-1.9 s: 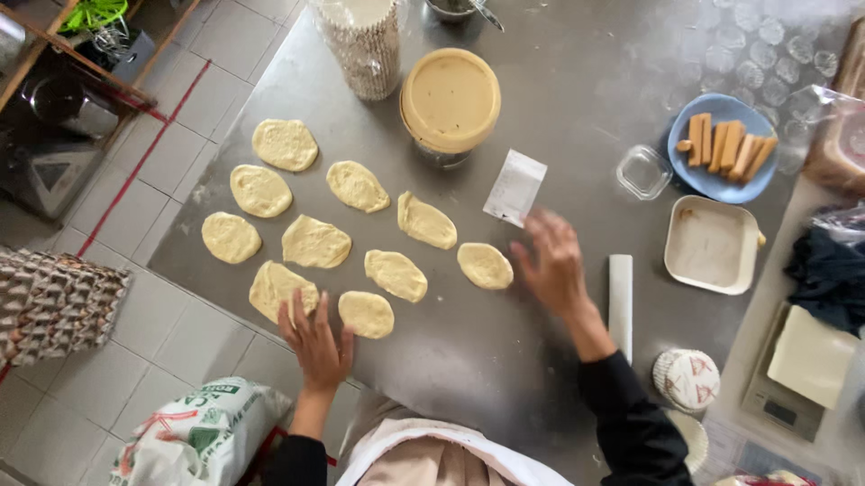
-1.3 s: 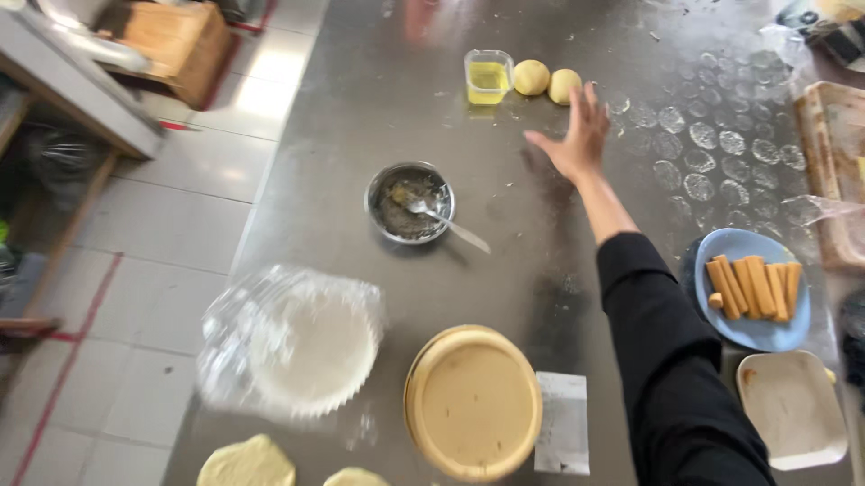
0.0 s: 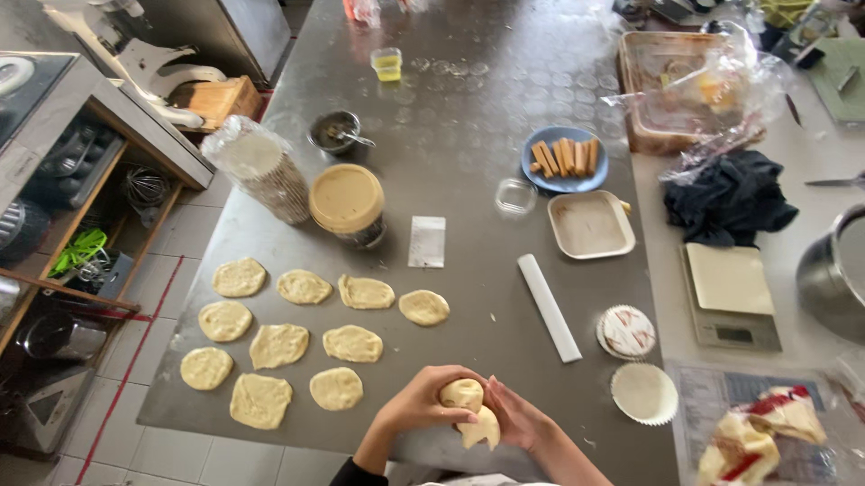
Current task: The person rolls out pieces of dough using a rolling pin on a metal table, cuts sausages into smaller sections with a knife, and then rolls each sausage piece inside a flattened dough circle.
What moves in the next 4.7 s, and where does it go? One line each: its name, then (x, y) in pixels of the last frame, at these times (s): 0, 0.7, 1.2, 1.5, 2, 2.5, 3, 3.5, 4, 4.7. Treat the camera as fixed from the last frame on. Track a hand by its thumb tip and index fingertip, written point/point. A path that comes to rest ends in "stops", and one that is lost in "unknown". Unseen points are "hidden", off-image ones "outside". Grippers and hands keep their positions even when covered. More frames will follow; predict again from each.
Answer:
white rolling pin: (549, 308) (549, 308) (560, 281) (478, 358) (468, 348) (464, 414) (552, 366) (546, 405) (559, 325) (559, 295)
piece of dough: (461, 394) (471, 395) (463, 388) (463, 375) (463, 375) (463, 375) (463, 375) (463, 375) (468, 387) (460, 379)
piece of dough: (478, 428) (539, 386) (553, 381) (553, 381) (553, 381) (553, 381) (553, 381) (553, 381) (553, 381) (559, 394)
left hand: (476, 421)/(482, 383) (475, 405)/(477, 372) (461, 413)/(458, 401) (433, 399)/(426, 381) (460, 320)/(453, 287) (432, 426)/(447, 399) (542, 377)/(527, 335) (505, 426)/(515, 395) (460, 356)/(443, 328) (460, 363)/(455, 345)
right hand: (491, 379)/(452, 391) (523, 432)/(517, 373) (551, 305)/(576, 295) (493, 387)/(501, 358) (474, 318)/(484, 296) (491, 425)/(491, 399) (569, 367)/(581, 339) (577, 431)/(579, 398) (560, 356)/(583, 341) (563, 377)/(566, 362)

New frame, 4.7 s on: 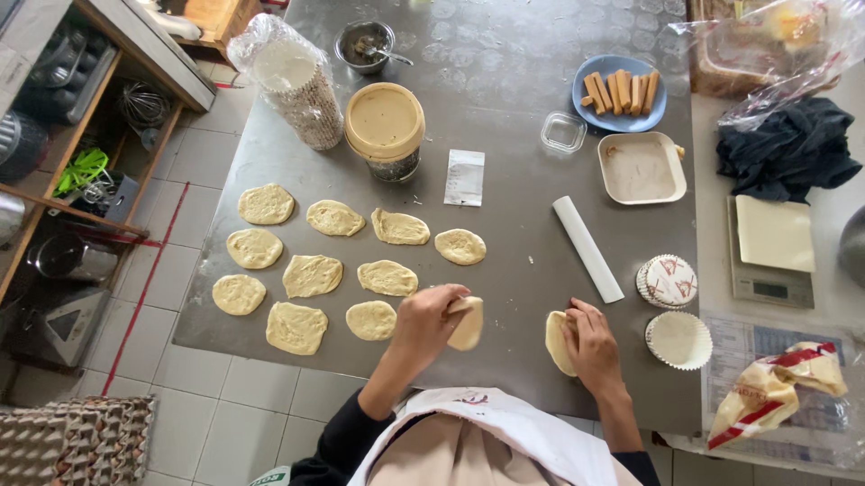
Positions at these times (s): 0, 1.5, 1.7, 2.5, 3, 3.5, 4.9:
piece of dough: (465, 324) (427, 289) stops
piece of dough: (560, 342) (426, 340) (425, 338) (418, 345) stops
left hand: (465, 309)/(461, 292) (392, 356)/(407, 330) (402, 370)/(410, 345) (369, 345)/(368, 330) (370, 345)/(367, 330) (358, 356)/(352, 342) (301, 374)/(287, 354)
right hand: (564, 326)/(568, 312) (465, 366)/(443, 347) (458, 356)/(443, 341) (586, 92)/(642, 88) (581, 105)/(610, 96) (587, 90)/(604, 86) (374, 186)/(383, 176)

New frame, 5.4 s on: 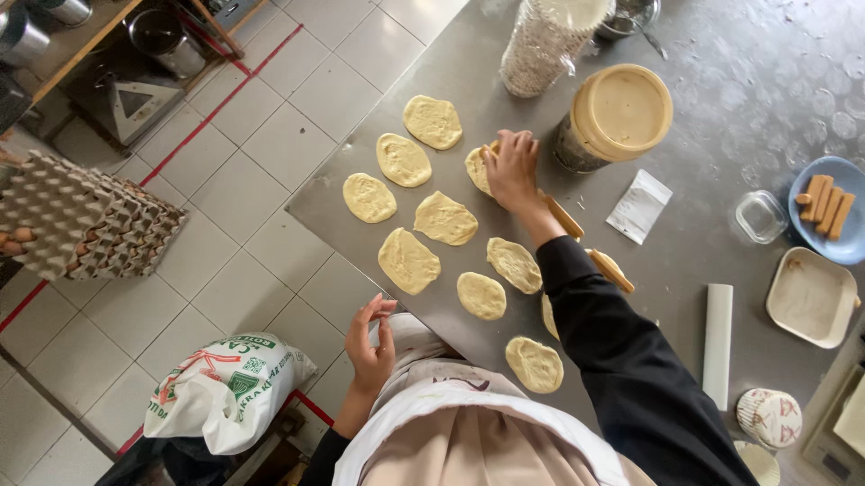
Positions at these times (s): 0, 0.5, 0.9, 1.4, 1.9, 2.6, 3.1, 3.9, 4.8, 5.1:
short sausage piece: hidden hidden hidden hidden hidden (831, 174) (583, 297) (540, 276) stops
left hand: (383, 319)/(380, 294) (381, 304)/(377, 277) (392, 283)/(386, 259) (417, 303)/(412, 278) (418, 317)/(413, 293) (403, 336)/(393, 314) (396, 333)/(386, 310) (305, 297)/(288, 271) (225, 365)/(184, 349) (265, 406)/(233, 406)
right hand: (485, 151)/(499, 137) (429, 112)/(453, 82) (800, 186)/(852, 183) (767, 197)/(826, 215) (769, 204)/(830, 196) (777, 193)/(816, 179) (561, 303)/(576, 287) (464, 211)/(475, 203) (413, 95)/(439, 74) (356, 155)/(354, 137)

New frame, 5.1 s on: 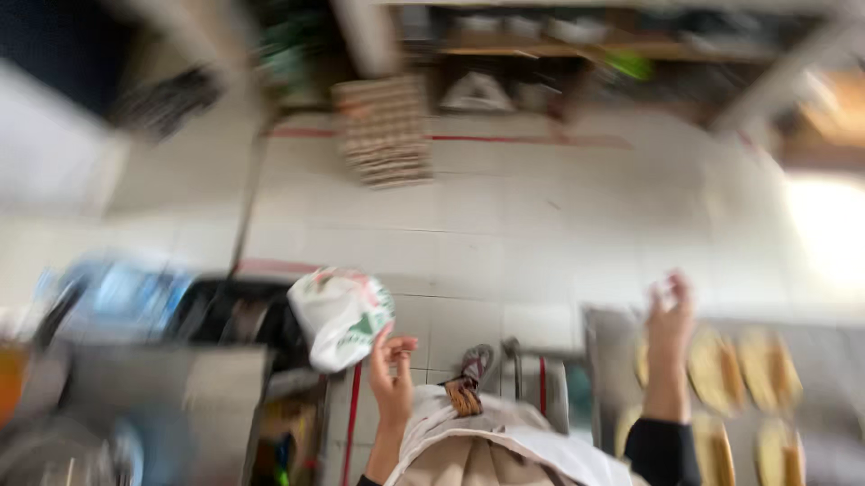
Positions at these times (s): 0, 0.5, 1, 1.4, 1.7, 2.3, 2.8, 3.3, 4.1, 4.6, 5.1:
left hand: (401, 349)/(391, 325) (342, 435)/(320, 422) outside outside outside outside outside outside outside outside outside
right hand: (653, 288)/(669, 274) (478, 306)/(476, 286) (342, 320)/(332, 309) (242, 421)/(229, 422) outside outside outside outside outside outside outside

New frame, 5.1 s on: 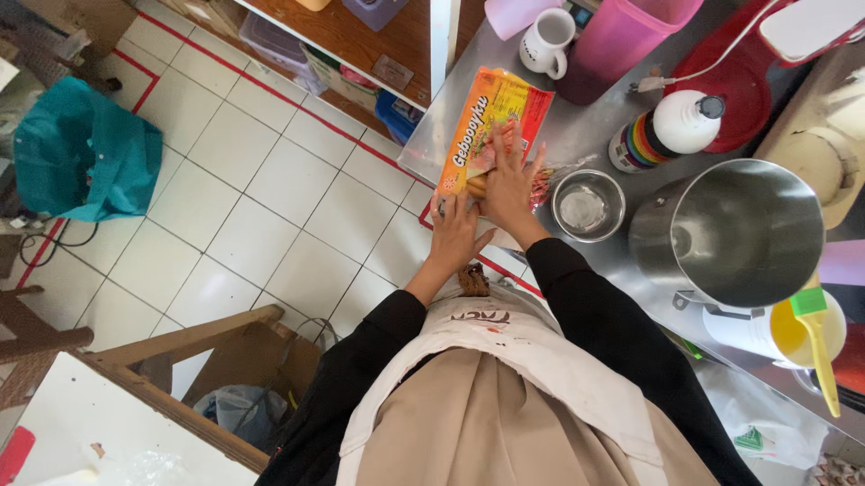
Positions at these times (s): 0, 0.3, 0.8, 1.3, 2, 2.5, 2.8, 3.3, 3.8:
orange sausage package: (492, 142) (494, 149) (491, 147) (505, 187) (505, 187) (505, 187) (493, 165) (674, 303) hidden
bunch of whole sausages: (477, 186) (482, 191) (518, 201) (546, 255) (737, 482) outside outside outside outside
left hand: (493, 233)/(475, 209) (495, 238)/(478, 212) (485, 228)/(477, 206) (559, 289)/(544, 231) outside/(816, 485) (582, 364)/(577, 327) (509, 217)/(500, 174) outside/(709, 437) outside
right hand: (483, 199)/(494, 185) (490, 208)/(503, 175) (535, 235)/(550, 214) (552, 298)/(536, 253) outside/(683, 434) (669, 484)/(665, 457) outside/(691, 477) outside outside

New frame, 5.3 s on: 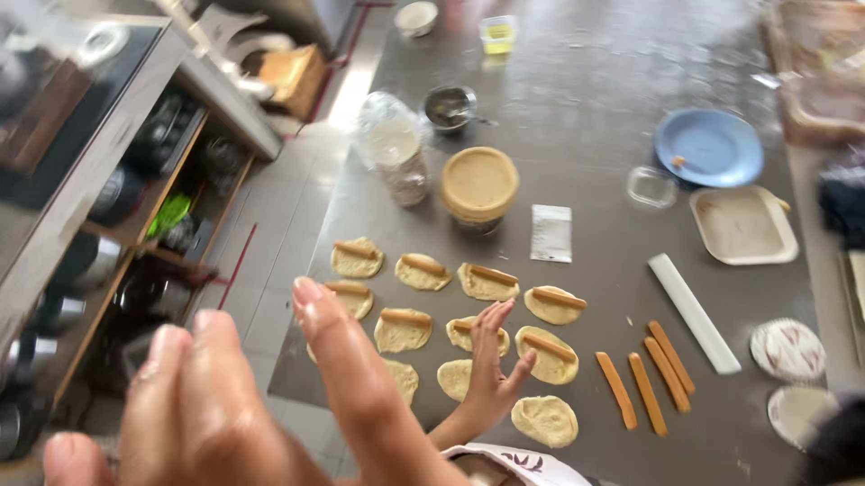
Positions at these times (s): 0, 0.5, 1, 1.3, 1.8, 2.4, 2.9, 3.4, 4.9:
whole sausage: (616, 390) (616, 390) (616, 390) (616, 390) (616, 390) (586, 350) (614, 364) (594, 354) (636, 340)
knife with teal handle: hidden hidden (567, 111) (568, 140) (606, 233) (678, 408) (691, 406) (663, 396) (685, 344)
left hand: (536, 350)/(512, 300) (490, 346)/(460, 310) (485, 326)/(459, 292) (465, 361)/(438, 327) (520, 357)/(514, 329) (594, 358)/(570, 358) (614, 370)/(614, 350) (594, 364)/(593, 341) (616, 355)/(631, 323)
right hand: (266, 422)/(253, 317) (300, 395)/(292, 362) (622, 75)/(640, 56) (581, 143)/(560, 128) (637, 189)/(646, 174) (665, 416)/(669, 398) (690, 428)/(688, 402) (668, 425)/(666, 397) (635, 343)/(641, 336)

